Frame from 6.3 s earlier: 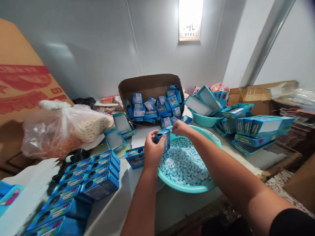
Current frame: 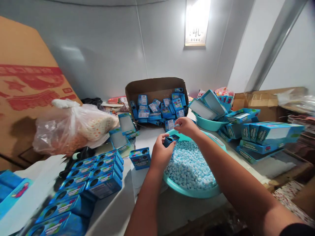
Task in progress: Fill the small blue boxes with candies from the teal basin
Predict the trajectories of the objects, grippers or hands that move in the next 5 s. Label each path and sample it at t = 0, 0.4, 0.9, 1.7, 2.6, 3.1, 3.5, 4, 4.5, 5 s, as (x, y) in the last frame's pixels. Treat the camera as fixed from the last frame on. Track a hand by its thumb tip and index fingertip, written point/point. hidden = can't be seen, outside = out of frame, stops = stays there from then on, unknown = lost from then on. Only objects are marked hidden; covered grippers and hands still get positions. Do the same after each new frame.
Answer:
left hand: (175, 141)/(169, 135) (174, 140)/(168, 136) (171, 138)/(162, 134) (173, 138)/(165, 131) (172, 138)/(166, 132) (172, 138)/(167, 132) (171, 139)/(169, 136) (171, 138)/(169, 134) (170, 137)/(161, 134) (172, 138)/(167, 136)
right hand: (175, 128)/(174, 127) (163, 125)/(166, 123) (161, 130)/(164, 126) (160, 131)/(162, 128) (161, 133)/(162, 131) (162, 133)/(162, 131) (161, 130)/(162, 129) (161, 120)/(162, 127) (170, 124)/(172, 130) (168, 130)/(172, 137)

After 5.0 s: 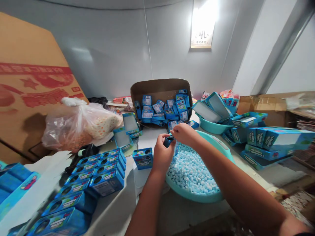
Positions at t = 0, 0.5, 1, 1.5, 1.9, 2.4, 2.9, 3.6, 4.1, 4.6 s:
small blue candy box: (172, 146) (170, 145) (168, 141) (170, 134) (172, 128) (169, 130) (173, 127) (173, 127) (174, 124) (176, 122)
small blue candy box: (143, 159) (143, 159) (143, 159) (143, 159) (143, 159) (145, 158) (140, 151) (130, 150) (145, 153) (162, 158)
left hand: (175, 139)/(170, 136) (174, 140)/(165, 133) (170, 137)/(153, 128) (134, 139)/(99, 123) (126, 152)/(109, 143) (149, 160)/(138, 142) (145, 152)/(133, 141) (137, 149)/(120, 143) (148, 155)/(137, 143) (156, 157)/(168, 150)
right hand: (171, 131)/(175, 138) (167, 131)/(172, 139) (162, 134)/(163, 128) (162, 131)/(168, 120) (164, 129)/(169, 113) (163, 129)/(167, 115) (167, 132)/(169, 121) (166, 128)/(172, 117) (166, 127)/(172, 115) (169, 126)/(174, 115)

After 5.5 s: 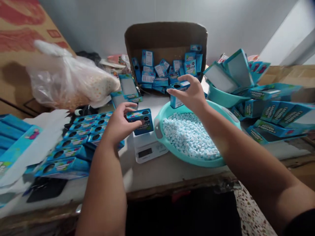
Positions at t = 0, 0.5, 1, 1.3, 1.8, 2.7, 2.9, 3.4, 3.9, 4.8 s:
small blue candy box: (178, 93) (175, 96) (173, 99) (172, 100) (172, 102) (171, 104) stops
small blue candy box: (140, 122) (140, 124) (142, 123) (142, 122) (143, 123) (143, 123) (143, 122) (141, 123) (144, 121) (134, 127)
left hand: (143, 121)/(136, 105) (144, 117)/(141, 106) (145, 118)/(145, 114) (147, 119)/(146, 116) (148, 122)/(146, 113) (148, 123)/(149, 117) (148, 122)/(149, 117) (143, 117)/(144, 110) (154, 120)/(148, 110) (134, 125)/(127, 102)
right hand: (168, 90)/(176, 81) (165, 95)/(173, 85) (163, 99)/(170, 89) (162, 100)/(169, 90) (161, 102)/(168, 91) (160, 105)/(167, 94) (161, 106)/(166, 94) stops

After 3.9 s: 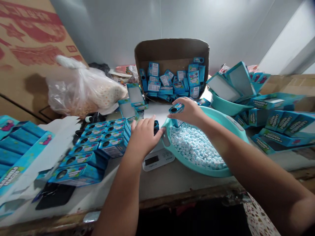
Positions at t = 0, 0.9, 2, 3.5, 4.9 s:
small blue candy box: (177, 113) (178, 114) (178, 112) (154, 128) (153, 129)
small blue candy box: (153, 129) (144, 135) (108, 155) stops
left hand: (163, 128)/(157, 118) (144, 133)/(138, 110) (104, 158)/(114, 146) (152, 123)/(143, 118) (138, 120)/(140, 122)

